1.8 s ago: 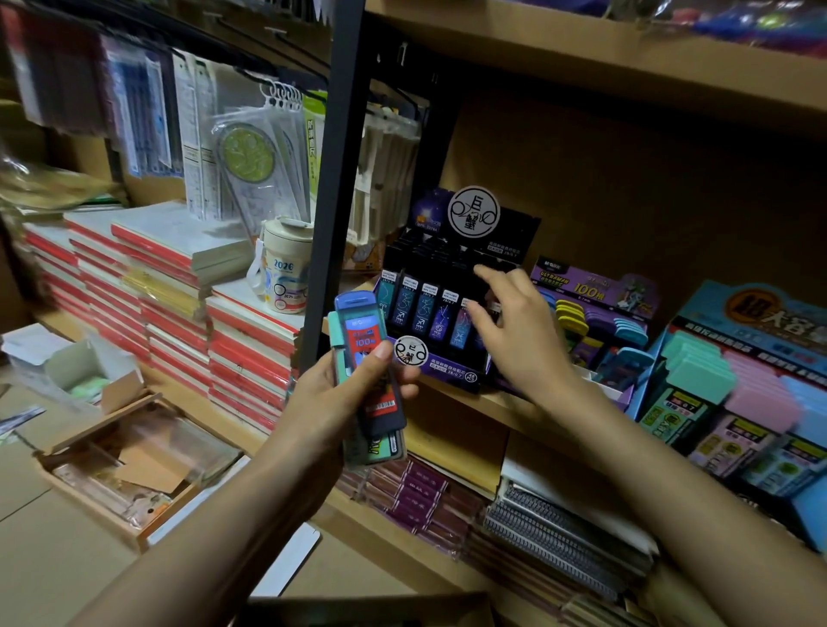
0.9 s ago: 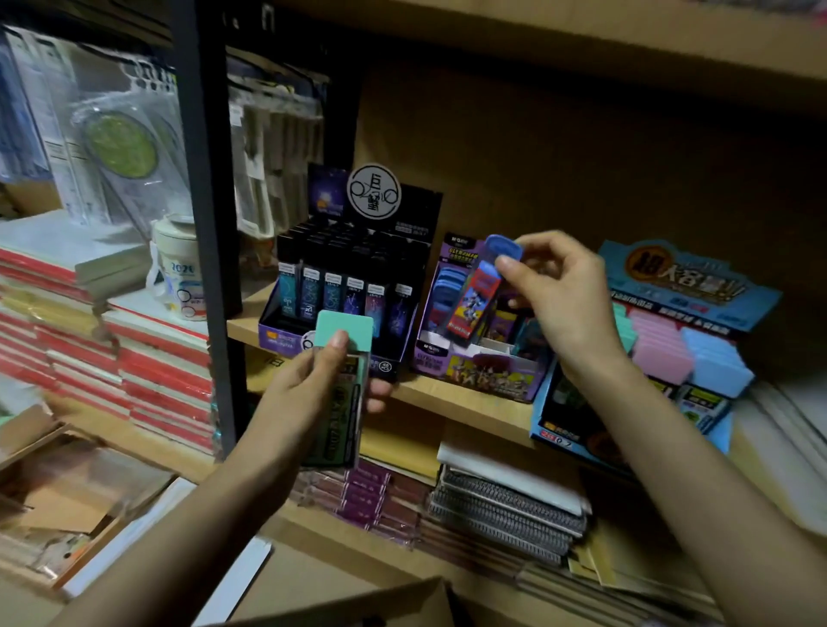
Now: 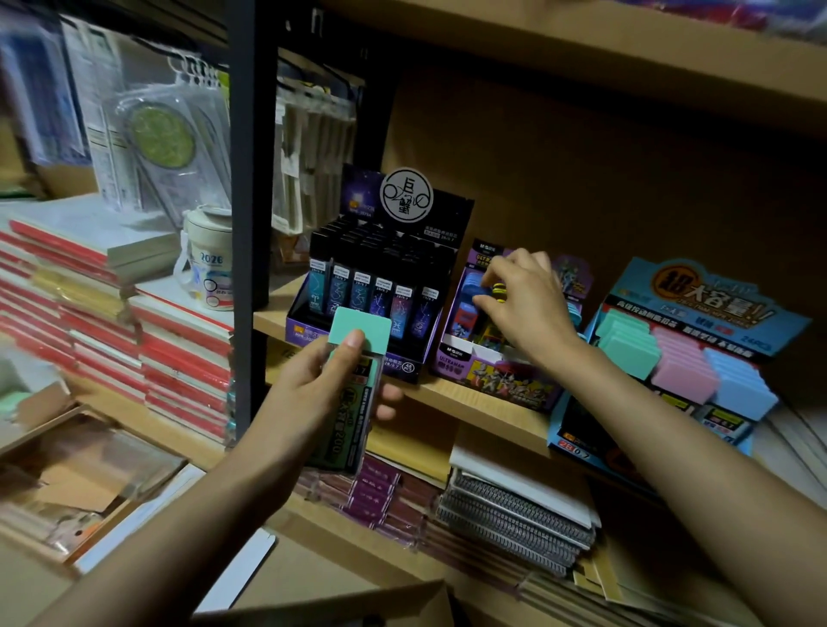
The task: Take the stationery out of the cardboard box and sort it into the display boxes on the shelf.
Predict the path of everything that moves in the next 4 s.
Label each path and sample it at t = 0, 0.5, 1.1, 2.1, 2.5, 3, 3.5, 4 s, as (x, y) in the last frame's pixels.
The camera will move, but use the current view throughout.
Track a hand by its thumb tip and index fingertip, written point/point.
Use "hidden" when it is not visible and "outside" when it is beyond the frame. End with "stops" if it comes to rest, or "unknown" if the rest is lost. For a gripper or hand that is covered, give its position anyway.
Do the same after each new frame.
mint green lead case: (350, 389) (456, 445) (644, 370) (601, 391) (611, 386) stops
slim blue lead tube with black cap: hidden hidden hidden hidden (344, 625) (344, 625) (344, 625) outside
left hand: (354, 335)/(369, 354) (488, 404)/(495, 405) (599, 450)/(574, 396) (590, 449)/(572, 399) (502, 466)/(499, 446) outside outside outside
right hand: (472, 294)/(484, 282) (486, 394)/(476, 387) (691, 341)/(688, 313) (638, 370)/(640, 345) (636, 384)/(632, 347) outside outside outside

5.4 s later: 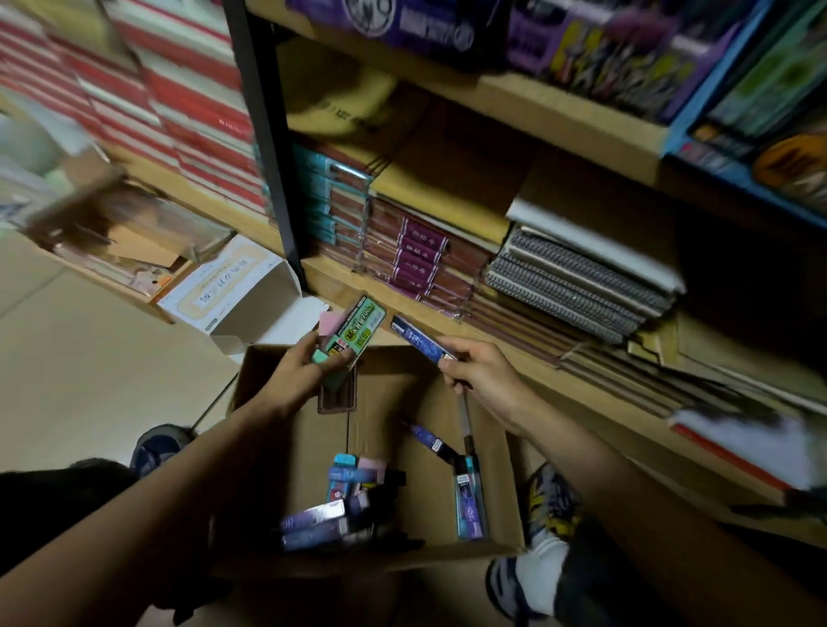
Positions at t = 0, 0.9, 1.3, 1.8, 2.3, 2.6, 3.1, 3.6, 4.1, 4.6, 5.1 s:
mint green lead case: (350, 332) outside outside outside outside outside (535, 56) outside outside outside outside
pink lead case: (336, 378) (199, 17) outside outside outside (325, 1) outside (641, 26) (592, 71) (664, 87) outside
slim blue lead tube with black cap: (424, 341) outside outside outside outside stops
left hand: (351, 354)/(346, 340) outside outside outside outside outside outside outside outside/(640, 13) outside outside
right hand: (437, 364)/(428, 337) outside outside outside outside outside outside outside outside outside outside

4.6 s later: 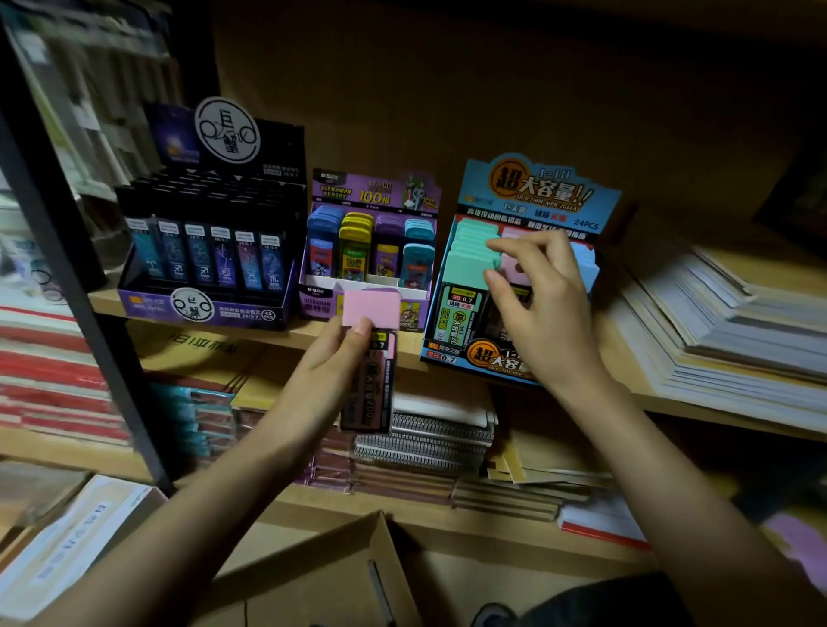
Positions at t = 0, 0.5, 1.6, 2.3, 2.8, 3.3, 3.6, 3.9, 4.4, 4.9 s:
pink lead case: (370, 359) (525, 274) (515, 309) stops
slim indigo lead tube with black cap: hidden hidden outside outside outside outside outside outside outside (320, 575)
slim blue lead tube with black cap: hidden hidden hidden hidden hidden hidden outside outside outside (234, 578)
slim pink-blue lead tube with black cap: hidden hidden hidden outside outside outside outside outside outside (217, 589)
left hand: (368, 319)/(392, 310) (461, 296)/(443, 284) (435, 369)/(422, 325) outside outside outside outside outside outside (254, 579)/(254, 562)
right hand: (490, 269)/(491, 247) (557, 261)/(560, 253) (542, 291)/(550, 306) outside outside outside outside outside outside (332, 588)/(321, 564)

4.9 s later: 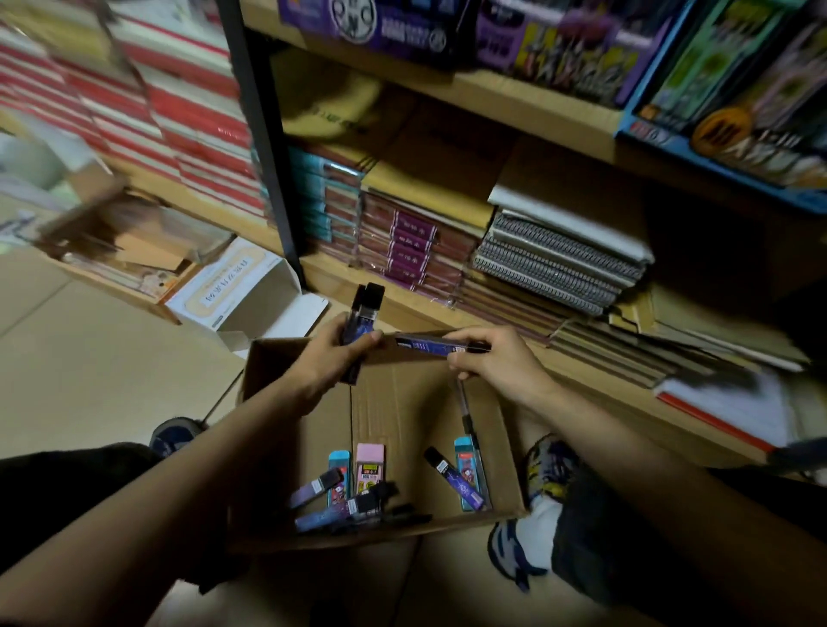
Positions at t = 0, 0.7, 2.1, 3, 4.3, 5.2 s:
slim indigo lead tube with black cap: (437, 345) (421, 112) outside stops
slim blue lead tube with black cap: (362, 326) (369, 111) outside outside outside outside
slim pink-blue lead tube with black cap: (351, 326) (347, 102) outside outside outside outside
left hand: (379, 331)/(377, 321) (387, 146)/(398, 114) outside outside outside (333, 3)/outside
right hand: (447, 357)/(438, 338) (433, 82)/(446, 52) outside outside outside outside

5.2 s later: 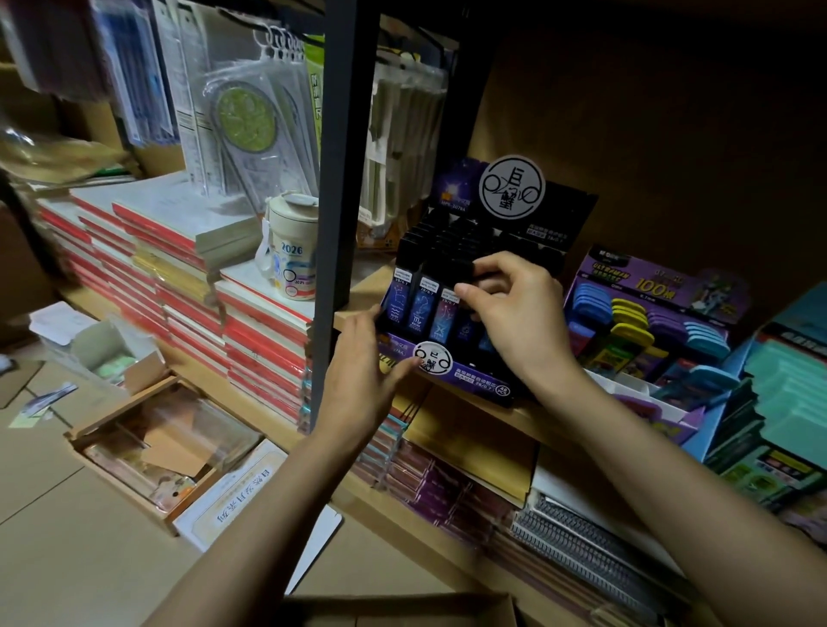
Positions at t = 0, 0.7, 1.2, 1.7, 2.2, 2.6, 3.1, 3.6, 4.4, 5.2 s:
slim dark purple lead tube with black cap: hidden hidden hidden outside outside outside outside outside (619, 527) (489, 315)
slim violet-blue lead tube with black cap: hidden outside outside outside outside outside outside outside outside (363, 371)
slim purple lead tube with black cap: hidden hidden hidden outside outside outside outside outside (437, 476) (331, 335)
bunch of slim black lead tubes: hidden hidden hidden outside outside outside outside outside (397, 560) (313, 413)
left hand: (417, 354)/(383, 294) outside/(374, 610) outside outside outside outside outside outside (459, 561)/(452, 483) (358, 389)/(360, 344)
right hand: (457, 280)/(465, 268) (485, 618)/(470, 588) outside outside outside outside outside outside (637, 461)/(558, 473) (490, 280)/(501, 265)

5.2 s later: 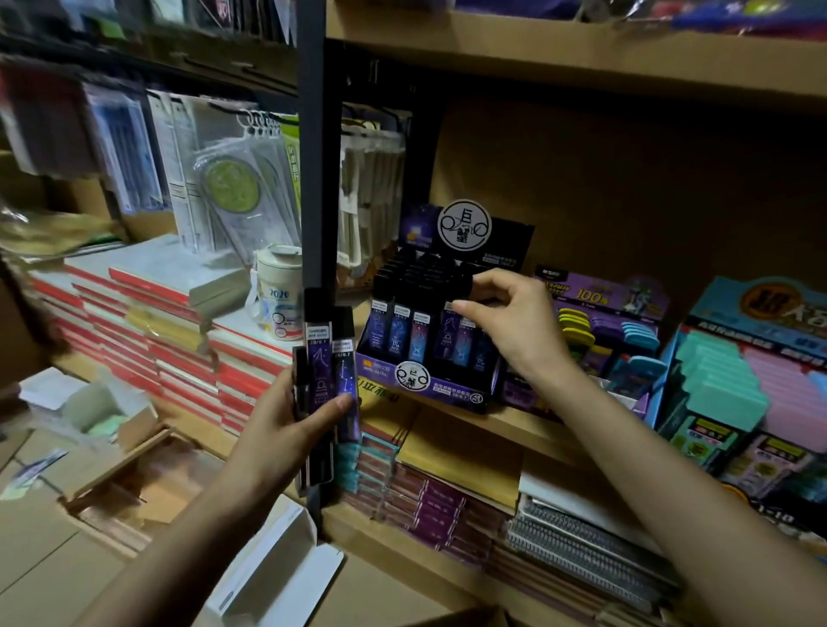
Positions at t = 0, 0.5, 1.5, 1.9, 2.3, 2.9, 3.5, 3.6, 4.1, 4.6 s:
slim dark purple lead tube with black cap: (448, 328) (437, 339) (445, 348) stops
slim violet-blue lead tube with black cap: (345, 375) (356, 374) (465, 343) (471, 349) (463, 352) (471, 361) stops
slim purple lead tube with black cap: (319, 358) (333, 357) (354, 368) (357, 368) (360, 369) (402, 379) (496, 327) (488, 340) (484, 354) (491, 351)
bunch of slim black lead tubes: (308, 427) (323, 423) (340, 438) (337, 441) (340, 441) (372, 449) (372, 434) (374, 433) (366, 432) (379, 437)
left hand: (345, 401)/(344, 365) (359, 401)/(358, 370) (384, 415)/(379, 387) (381, 418)/(374, 403) (383, 418)/(377, 392) (422, 427)/(412, 401) (396, 396)/(405, 392) (396, 395)/(407, 392) (388, 391)/(400, 387) (399, 396)/(419, 393)
right hand: (450, 302)/(456, 288) (441, 317)/(446, 308) (494, 294)/(496, 282) (483, 314)/(483, 296) (475, 323)/(477, 315) (400, 359)/(405, 353) (504, 302)/(510, 299) (492, 316)/(495, 309) (491, 338)/(499, 338) (401, 374)/(393, 379)

